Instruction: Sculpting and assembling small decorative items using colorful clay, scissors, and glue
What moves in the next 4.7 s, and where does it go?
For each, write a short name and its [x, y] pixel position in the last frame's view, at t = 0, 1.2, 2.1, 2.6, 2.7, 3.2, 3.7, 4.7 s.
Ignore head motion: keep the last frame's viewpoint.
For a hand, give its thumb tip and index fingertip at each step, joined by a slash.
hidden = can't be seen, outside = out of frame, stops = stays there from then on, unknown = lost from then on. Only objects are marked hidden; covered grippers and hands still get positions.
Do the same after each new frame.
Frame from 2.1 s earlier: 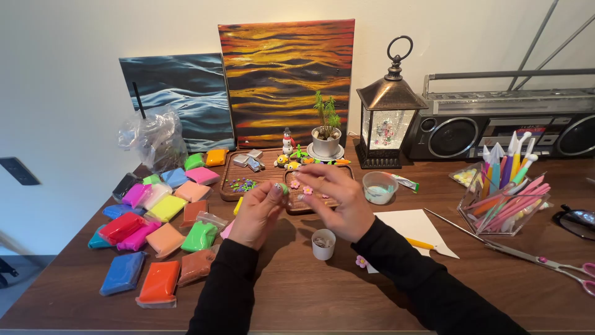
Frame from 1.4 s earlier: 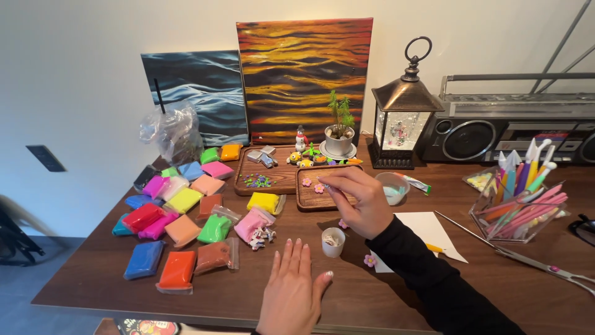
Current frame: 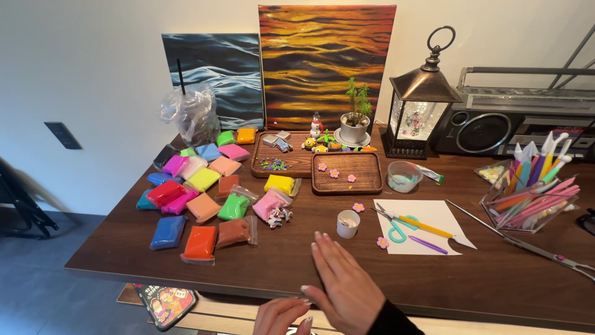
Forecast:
piece of green clay: hidden [328, 267] [306, 262] hidden hidden hidden hidden [301, 255]
left hand: [309, 316]/[309, 305] [321, 303]/[315, 271] [311, 280]/[304, 252] [301, 276]/[321, 242] [317, 277]/[320, 248] [339, 297]/[331, 266] [335, 275]/[331, 247] [297, 273]/[294, 237]
right hand: [305, 289]/[311, 247] [340, 301]/[330, 263] [315, 295]/[305, 249] [351, 287]/[337, 249] [352, 284]/[336, 248] [353, 284]/[339, 254] [357, 280]/[345, 250] [349, 279]/[337, 251]

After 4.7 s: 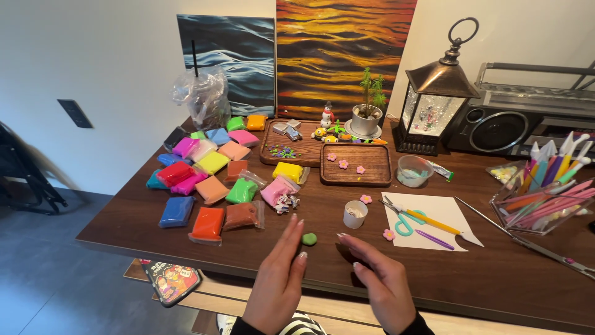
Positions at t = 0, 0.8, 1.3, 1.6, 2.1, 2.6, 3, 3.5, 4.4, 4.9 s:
left hand: [304, 256]/[303, 221] [285, 270]/[291, 241] [343, 276]/[320, 231] [306, 241]/[299, 206] [338, 272]/[318, 235] [333, 275]/[308, 233] [317, 279]/[309, 245] [325, 270]/[301, 233] [325, 261]/[298, 226] [329, 280]/[301, 226]
right hand: [355, 266]/[344, 238] [304, 272]/[302, 224] [342, 263]/[336, 225] [348, 255]/[341, 224] [343, 258]/[336, 227] [322, 258]/[307, 229] [316, 250]/[296, 234] [315, 251]/[298, 227] [316, 253]/[303, 225] [321, 267]/[306, 225]

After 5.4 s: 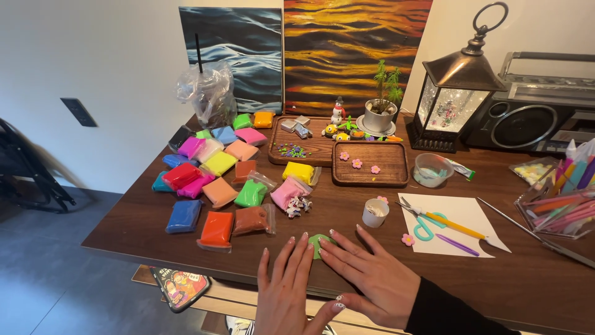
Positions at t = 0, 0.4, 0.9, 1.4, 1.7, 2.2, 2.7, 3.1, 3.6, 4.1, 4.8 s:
crumpled paper ball: [298, 207] [298, 207] [298, 207] [298, 207] [298, 207] [298, 207] [298, 207] [298, 207] [298, 207] [298, 204] [387, 198]
left hand: [343, 301]/[313, 245] [359, 291]/[322, 234] [348, 288]/[315, 235] [350, 280]/[307, 229] [350, 294]/[299, 225] [349, 298]/[302, 227] [350, 312]/[326, 247] [340, 286]/[314, 230] [288, 207]/[290, 201] [285, 218]/[283, 208] [327, 238]/[314, 224]
right hand: [336, 300]/[319, 252] [343, 278]/[327, 235] [335, 274]/[325, 230] [338, 272]/[325, 230] [332, 282]/[314, 233] [332, 290]/[307, 250] [338, 291]/[320, 242] [342, 289]/[319, 245] [338, 224]/[337, 221] [297, 211]/[304, 202] [393, 203]/[385, 196]

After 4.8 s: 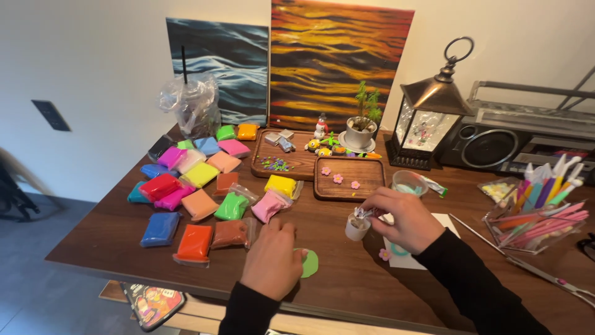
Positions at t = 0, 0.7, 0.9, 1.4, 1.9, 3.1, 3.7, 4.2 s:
piece of green clay: [308, 263] [308, 263] [308, 263] [309, 262] [305, 265] [293, 254] [335, 220] [341, 234]
crumpled paper ball: [363, 213] [341, 246] [339, 243] [335, 242] [335, 242] [335, 242] [335, 242] hidden
left hand: [305, 252]/[293, 238] [281, 250]/[296, 236] [306, 256]/[317, 250] [292, 253]/[312, 248] [304, 252]/[306, 251] [305, 240]/[306, 242] [333, 213]/[336, 204] [341, 233]/[339, 225]
right hand: [369, 218]/[363, 211] [345, 253]/[342, 241] [346, 250]/[345, 230] [352, 245]/[349, 233] [331, 261]/[330, 247] [308, 256]/[308, 259] [351, 225]/[349, 213] [356, 244]/[354, 234]

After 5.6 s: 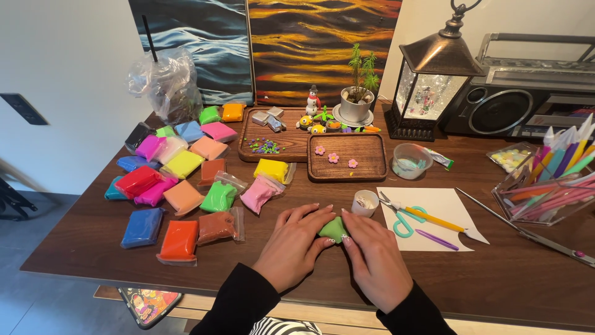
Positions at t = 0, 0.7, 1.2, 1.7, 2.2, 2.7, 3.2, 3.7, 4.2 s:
piece of green clay: [334, 230] [332, 231] [333, 231] [332, 231] [345, 215] [376, 190] [374, 187] [372, 191] [370, 205]
small white cup: [364, 203] [364, 203] [364, 203] [364, 203] [364, 203] hidden hidden hidden [386, 204]
left hand: [331, 241]/[337, 216] [329, 243]/[335, 218] [329, 243]/[337, 222] [335, 249]/[316, 212] [347, 229]/[340, 203] [378, 207]/[369, 184] [375, 200]/[368, 179] [376, 205]/[368, 180] [375, 220]/[375, 197]
right hand: [346, 239]/[341, 212] [343, 240]/[353, 235] [340, 240]/[351, 235] [342, 239]/[339, 224] [357, 226]/[350, 208] [389, 198]/[382, 188] [388, 193]/[380, 183] [388, 203]/[377, 195] [378, 214]/[373, 193]

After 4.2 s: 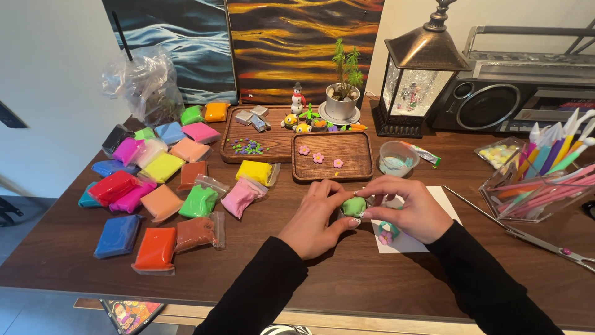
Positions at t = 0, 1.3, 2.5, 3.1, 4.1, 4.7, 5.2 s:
piece of green clay: [353, 207] [339, 229] [343, 229] hidden [345, 232] [339, 234] [340, 235]
small white cup: [350, 217] hidden [338, 240] hidden [338, 243] stops
left hand: [358, 223]/[358, 199] [338, 240]/[332, 212] [349, 251]/[335, 216] [342, 253]/[335, 236] [359, 251]/[332, 213] [350, 243]/[339, 217] [345, 247]/[338, 213]
right hand: [362, 216]/[357, 194] [351, 240]/[346, 225] [343, 235]/[335, 223] [338, 240]/[333, 228] [361, 238]/[349, 219] [366, 254]/[353, 224] [353, 252]/[342, 225]

